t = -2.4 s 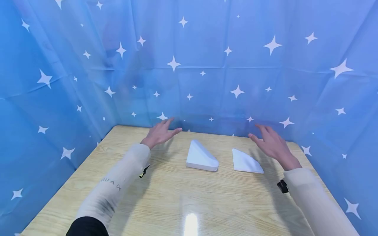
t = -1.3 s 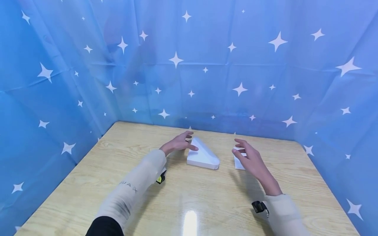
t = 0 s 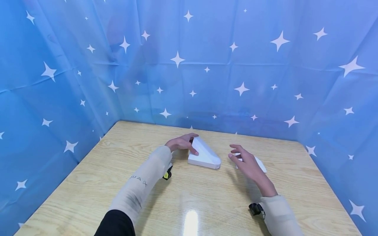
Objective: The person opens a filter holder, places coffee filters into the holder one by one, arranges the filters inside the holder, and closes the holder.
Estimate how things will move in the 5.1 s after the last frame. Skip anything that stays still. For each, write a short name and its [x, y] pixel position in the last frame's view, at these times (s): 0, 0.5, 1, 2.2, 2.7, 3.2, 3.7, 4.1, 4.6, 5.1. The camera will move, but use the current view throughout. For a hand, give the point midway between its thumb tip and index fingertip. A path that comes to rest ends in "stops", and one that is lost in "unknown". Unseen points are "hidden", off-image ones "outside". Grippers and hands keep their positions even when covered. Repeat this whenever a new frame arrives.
left hand: [203, 144] [203, 144] [204, 142] [203, 139] [203, 139] [202, 140] [201, 143] [201, 147] [201, 154] [201, 156]
right hand: [234, 150] [234, 151] [234, 151] [234, 152] [233, 152] [233, 153] [232, 152] [231, 151] [226, 149] [219, 148]

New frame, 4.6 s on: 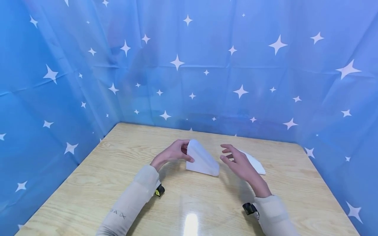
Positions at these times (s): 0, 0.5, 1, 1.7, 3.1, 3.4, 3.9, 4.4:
right hand: [225, 151] [218, 149] [212, 147] [198, 145] [192, 148] stops

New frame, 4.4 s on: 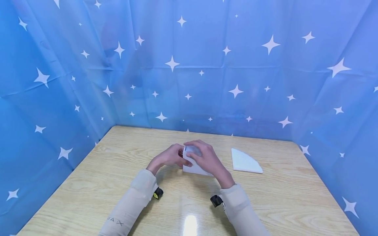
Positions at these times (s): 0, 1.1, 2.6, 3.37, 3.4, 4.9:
right hand: [189, 149] [192, 149] [196, 147] [199, 145] [200, 145] [206, 145]

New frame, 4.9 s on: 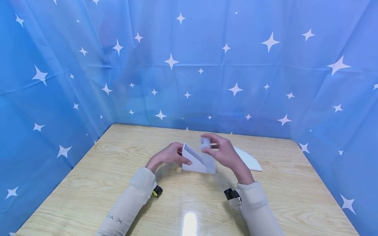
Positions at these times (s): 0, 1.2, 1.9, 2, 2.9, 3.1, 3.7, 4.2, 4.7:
right hand: [206, 143] [213, 144] [221, 145] [222, 145] [228, 147] [229, 147] [233, 150] [236, 152] [239, 155]

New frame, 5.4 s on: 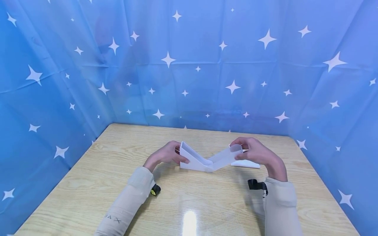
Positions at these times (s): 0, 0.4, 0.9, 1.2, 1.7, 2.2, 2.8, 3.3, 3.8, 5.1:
white fan-shaped paper coffee filter: [243, 163] [243, 163] [243, 163] [243, 163] [244, 159] [244, 160] [243, 156] [249, 142] [243, 132] [213, 130]
right hand: [237, 153] [238, 153] [254, 144] [257, 148] [258, 155] [257, 157] [260, 154] [267, 142] [264, 133] [233, 131]

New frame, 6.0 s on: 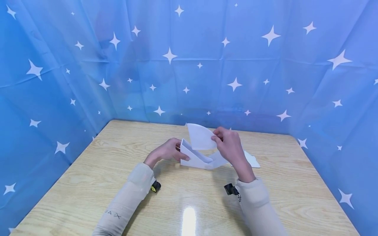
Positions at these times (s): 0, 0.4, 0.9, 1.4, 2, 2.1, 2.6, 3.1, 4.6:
white fan-shaped paper coffee filter: [200, 138] [196, 140] [195, 143] [195, 147] [194, 148] [194, 148] [194, 150] stops
right hand: [217, 136] [212, 139] [210, 142] [208, 146] [207, 151] [208, 152] [209, 153] [208, 155] [206, 158]

